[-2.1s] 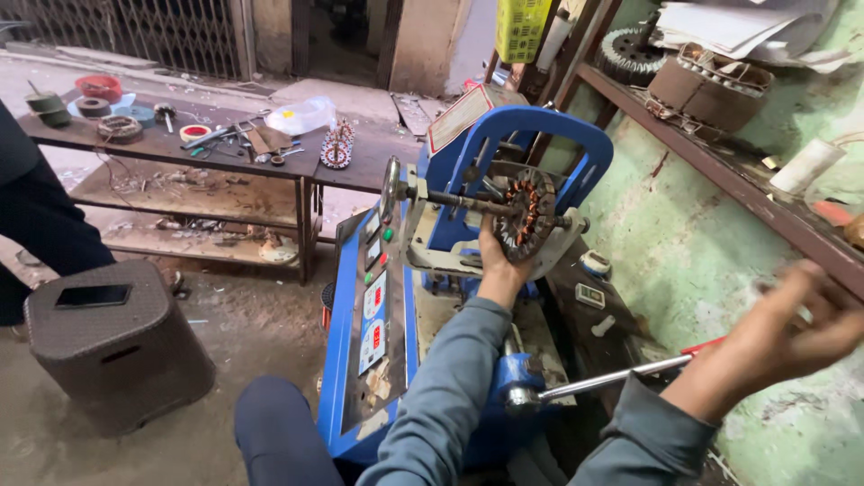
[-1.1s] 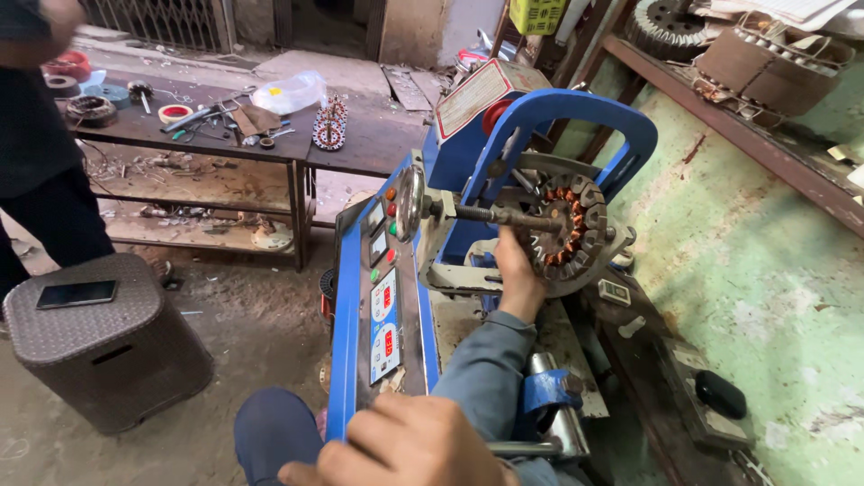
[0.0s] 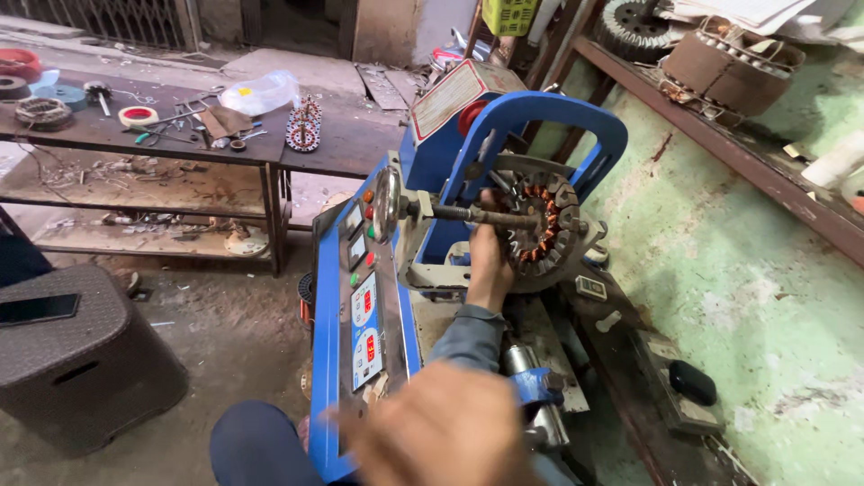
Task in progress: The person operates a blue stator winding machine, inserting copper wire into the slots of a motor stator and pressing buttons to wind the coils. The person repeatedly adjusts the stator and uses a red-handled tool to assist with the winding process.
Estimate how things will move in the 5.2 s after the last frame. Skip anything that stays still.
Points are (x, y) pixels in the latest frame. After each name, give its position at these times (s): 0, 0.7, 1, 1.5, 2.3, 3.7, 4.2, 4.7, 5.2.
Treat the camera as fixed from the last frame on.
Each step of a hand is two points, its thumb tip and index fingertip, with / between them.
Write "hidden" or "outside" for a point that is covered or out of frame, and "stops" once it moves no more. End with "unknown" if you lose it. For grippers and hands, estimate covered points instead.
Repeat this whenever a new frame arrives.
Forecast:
motor stator with copper coils: (543, 224) (545, 224) (549, 224) (561, 219) (566, 218) (543, 217) (544, 217) (552, 220) (564, 219)
steel lever with red handle: hidden hidden hidden (666, 378) (637, 392) stops
left hand: (491, 199)/(513, 196) (500, 205)/(507, 202) (504, 210)/(511, 204) (516, 215)/(527, 206) (520, 216)/(530, 209) (339, 313)/(351, 290) (344, 328)/(361, 297) (334, 326)/(349, 295) (337, 328)/(354, 299)
right hand: (344, 412)/(401, 424) (366, 390)/(419, 411) (436, 371)/(476, 384) (822, 260)/(788, 305) (659, 246)/(680, 237) (536, 193)/(540, 180) (539, 196)/(540, 183) (546, 197)/(543, 184) (557, 197)/(555, 189)

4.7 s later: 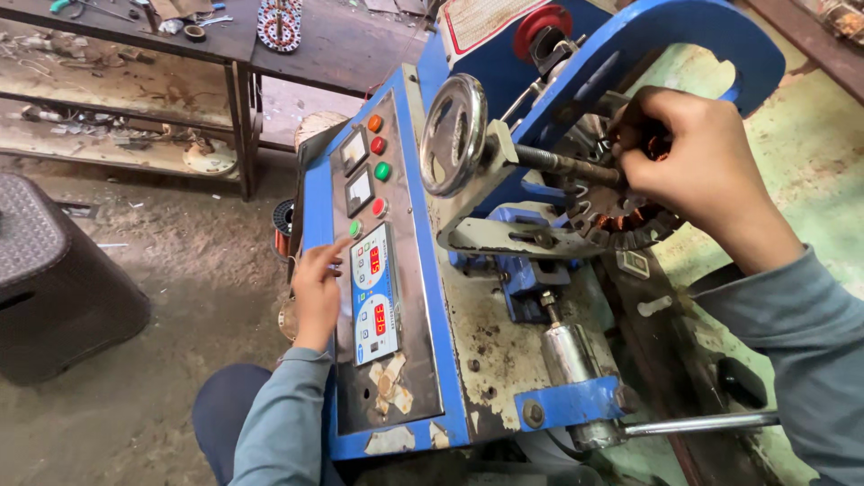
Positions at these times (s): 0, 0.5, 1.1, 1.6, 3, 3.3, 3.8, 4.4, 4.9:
motor stator with copper coils: (630, 182) (640, 182) (642, 182) (632, 180) (601, 175) (604, 176) (606, 175) (608, 181) (619, 182)
left hand: (324, 275)/(343, 242) (328, 279)/(349, 247) (332, 282)/(358, 253) (315, 268)/(329, 242) (297, 273)/(311, 249) stops
right hand: (630, 152)/(625, 133) (637, 152)/(635, 140) (636, 152)/(638, 143) (636, 145)/(632, 139) (605, 146)/(599, 103) (606, 142)/(601, 101) (604, 139)/(596, 106) (609, 135)/(610, 104) (624, 92)/(633, 88)

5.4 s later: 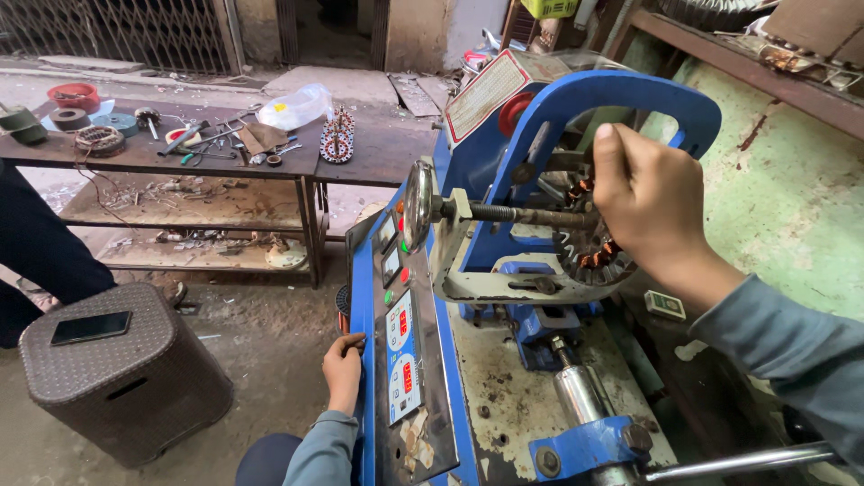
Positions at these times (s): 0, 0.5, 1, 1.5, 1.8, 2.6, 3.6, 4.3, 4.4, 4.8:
right hand: (601, 128)/(606, 161) (598, 127)/(613, 175) (596, 127)/(603, 166) (583, 138)/(599, 189) (576, 143)/(594, 182) (562, 180)/(586, 185) (579, 199)/(589, 174) (594, 198)/(595, 170) (595, 198)/(593, 171) (588, 198)/(595, 178)

